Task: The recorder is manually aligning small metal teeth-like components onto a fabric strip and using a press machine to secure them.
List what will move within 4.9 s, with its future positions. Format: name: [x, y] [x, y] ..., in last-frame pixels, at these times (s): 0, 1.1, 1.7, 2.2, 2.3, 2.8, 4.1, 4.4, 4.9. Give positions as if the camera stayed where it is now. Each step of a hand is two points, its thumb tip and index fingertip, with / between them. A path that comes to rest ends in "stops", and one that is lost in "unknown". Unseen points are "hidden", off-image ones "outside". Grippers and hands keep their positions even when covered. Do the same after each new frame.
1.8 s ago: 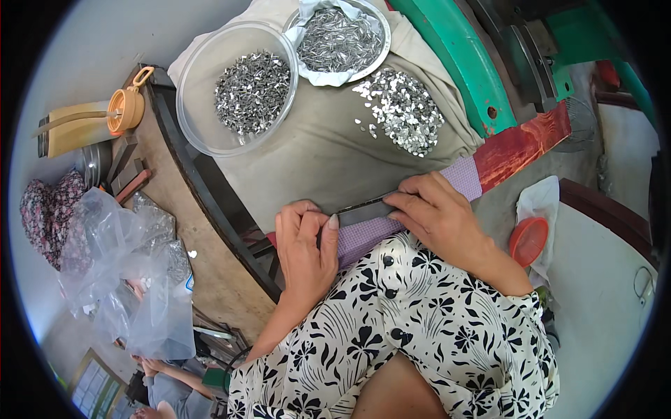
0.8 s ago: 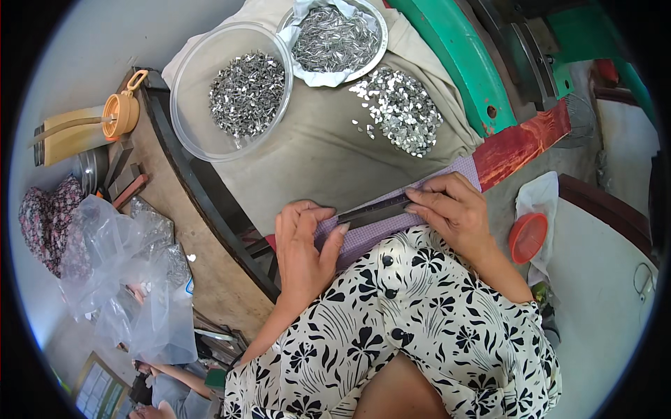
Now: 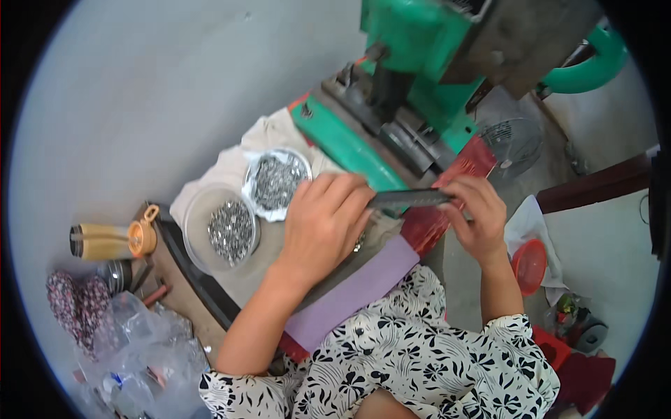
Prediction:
slotted dark metal jig bar: [407, 201] [447, 184] [410, 148] [407, 147] [406, 146] [408, 145] [379, 132] [387, 133] [381, 131]
flat dark metal cover strip: [407, 196] [449, 181] [414, 145] [410, 144] [409, 143] [411, 144] [382, 130] [389, 131] [383, 129]
left hand: [364, 216]/[367, 198] [419, 158]/[420, 154] [398, 180]/[418, 147] [397, 179]/[410, 145] [395, 178]/[411, 145] [398, 183]/[388, 135] [404, 143]/[367, 96] [396, 144]/[361, 96] [396, 143]/[356, 98]
right hand: [440, 208]/[445, 191] [460, 206]/[469, 196] [430, 178]/[439, 167] [430, 139]/[428, 126] [425, 133]/[422, 125] [435, 125]/[434, 120] unknown

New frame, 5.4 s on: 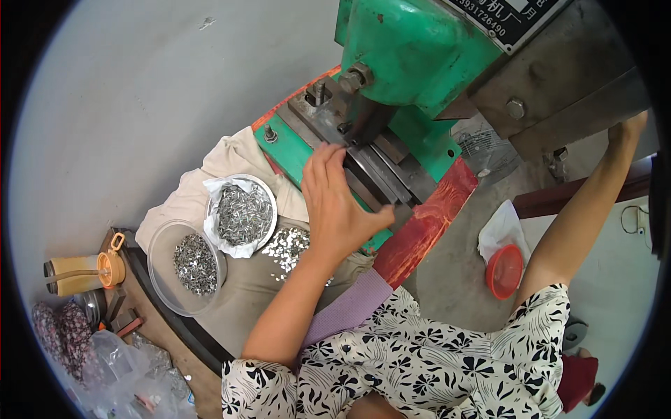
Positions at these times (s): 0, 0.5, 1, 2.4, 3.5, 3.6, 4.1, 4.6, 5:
slotted dark metal jig bar: [379, 176] [379, 176] [379, 176] [374, 261] [146, 253] [155, 260] [331, 321] [322, 322] [322, 322]
flat dark metal cover strip: [382, 174] [382, 174] [382, 174] [370, 261] [197, 285] [211, 293] [382, 265] [367, 268] [367, 268]
left hand: [377, 203]/[341, 149] [381, 213]/[343, 156] [378, 230]/[340, 173] [346, 255]/[353, 248] [157, 286]/[156, 263] [166, 294]/[166, 270] [318, 331]/[320, 330] [274, 289]/[272, 283] [274, 277]/[272, 272]

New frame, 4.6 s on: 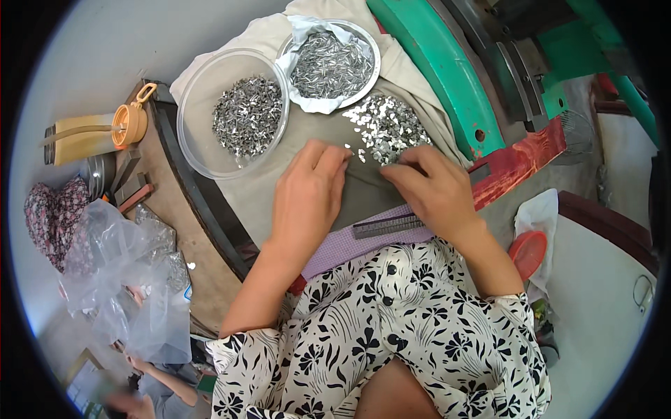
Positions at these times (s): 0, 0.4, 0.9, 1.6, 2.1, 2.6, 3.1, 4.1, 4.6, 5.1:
slotted dark metal jig bar: [389, 225] [389, 225] [369, 227] [390, 225] [390, 225] [390, 225] [390, 225] [377, 228] [390, 226] [380, 228]
left hand: [342, 169]/[342, 160] [344, 155]/[344, 147] [350, 239]/[349, 229] [327, 248]/[323, 237] [339, 243]/[336, 234] [341, 243]/[337, 233] [335, 247]/[333, 237] [338, 198]/[334, 191] [334, 101]/[333, 98] [356, 242]/[352, 230]
right hand: [401, 183]/[393, 172] [369, 164]/[370, 157] [383, 237]/[382, 229] [369, 162]/[372, 153] [385, 217]/[385, 209] [375, 160]/[374, 150] [365, 167]/[365, 161] [393, 233]/[396, 224] [377, 155]/[374, 145] [398, 219]/[402, 212]

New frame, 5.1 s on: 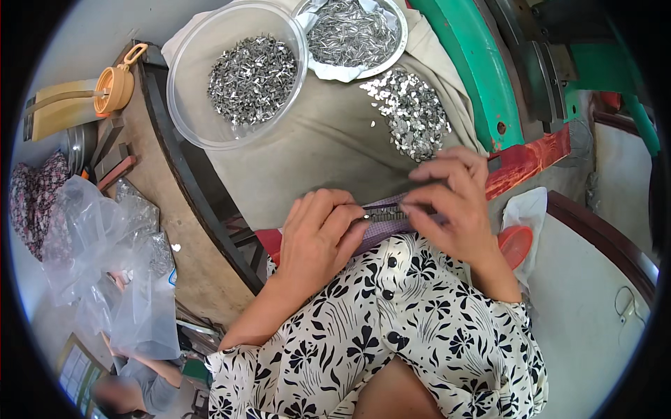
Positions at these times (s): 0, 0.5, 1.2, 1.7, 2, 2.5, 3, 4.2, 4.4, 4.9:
slotted dark metal jig bar: [388, 214] [399, 211] [398, 211] [403, 210] [401, 211] [402, 211] [412, 210] [412, 211] [397, 212] [397, 212]
left hand: [361, 226]/[358, 214] [376, 223]/[375, 213] [368, 226]/[366, 210] [376, 221]/[376, 212] [376, 225]/[374, 211] [383, 226]/[381, 209] [388, 212]/[388, 197] [374, 223]/[383, 214] [352, 176]/[354, 167] [337, 176]/[343, 163]
right hand: [408, 206]/[414, 198] [412, 193]/[412, 183] [409, 176]/[413, 168] [418, 181]/[417, 172] [394, 148]/[394, 141] [422, 196]/[425, 189] [409, 158]/[406, 147] [416, 168]/[416, 158] [400, 150]/[400, 140] [392, 154]/[389, 146]

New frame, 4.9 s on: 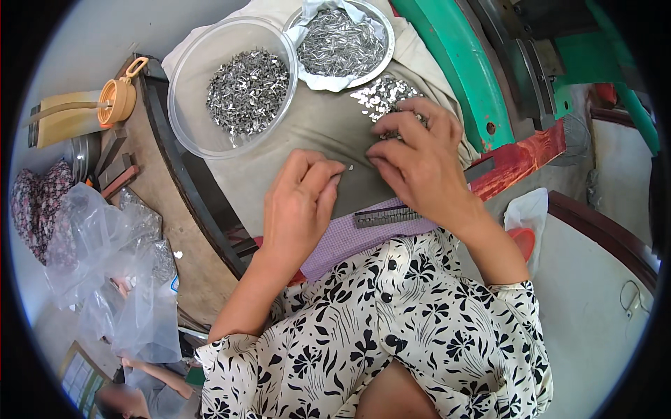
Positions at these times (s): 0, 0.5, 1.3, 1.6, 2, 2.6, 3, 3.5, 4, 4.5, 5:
left hand: [331, 183]/[336, 170] [339, 182]/[339, 173] [345, 177]/[342, 169] [342, 178]/[339, 171] [364, 225]/[363, 216] [370, 232]/[367, 216] [382, 230]/[382, 212] [361, 235]/[361, 216] [376, 229]/[380, 217] [378, 229]/[380, 217] [384, 227]/[385, 214]
right hand: [383, 160]/[380, 151] [398, 153]/[397, 145] [392, 162]/[391, 155] [425, 216]/[424, 208] [409, 207]/[413, 200] [392, 150]/[391, 142] [425, 215]/[424, 207] [418, 224]/[421, 211] [409, 224]/[409, 217] [378, 171]/[384, 162] [401, 177]/[400, 168]

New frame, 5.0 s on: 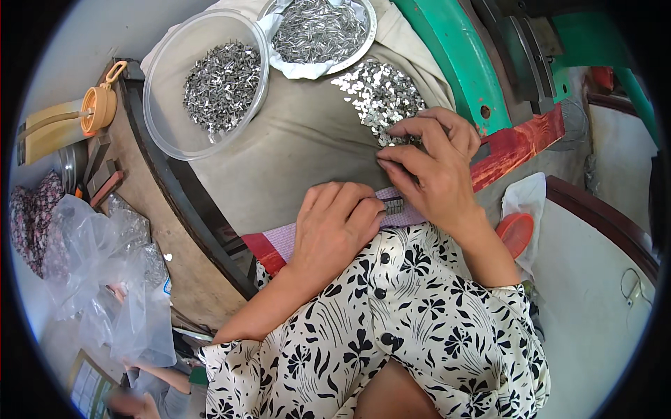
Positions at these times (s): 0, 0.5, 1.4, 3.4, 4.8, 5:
slotted dark metal jig bar: [392, 206] [384, 211] [379, 204] [355, 198] [341, 190] [347, 201]
left hand: [375, 219]/[375, 206] [373, 223]/[375, 203] [366, 216]/[363, 205] [319, 226]/[317, 205] [307, 215]/[300, 195] [313, 226]/[305, 208]
right hand: [391, 166]/[389, 157] [401, 208]/[397, 197] [385, 164]/[389, 156] [394, 202]/[388, 183] [388, 184]/[383, 166] [394, 203]/[388, 181]

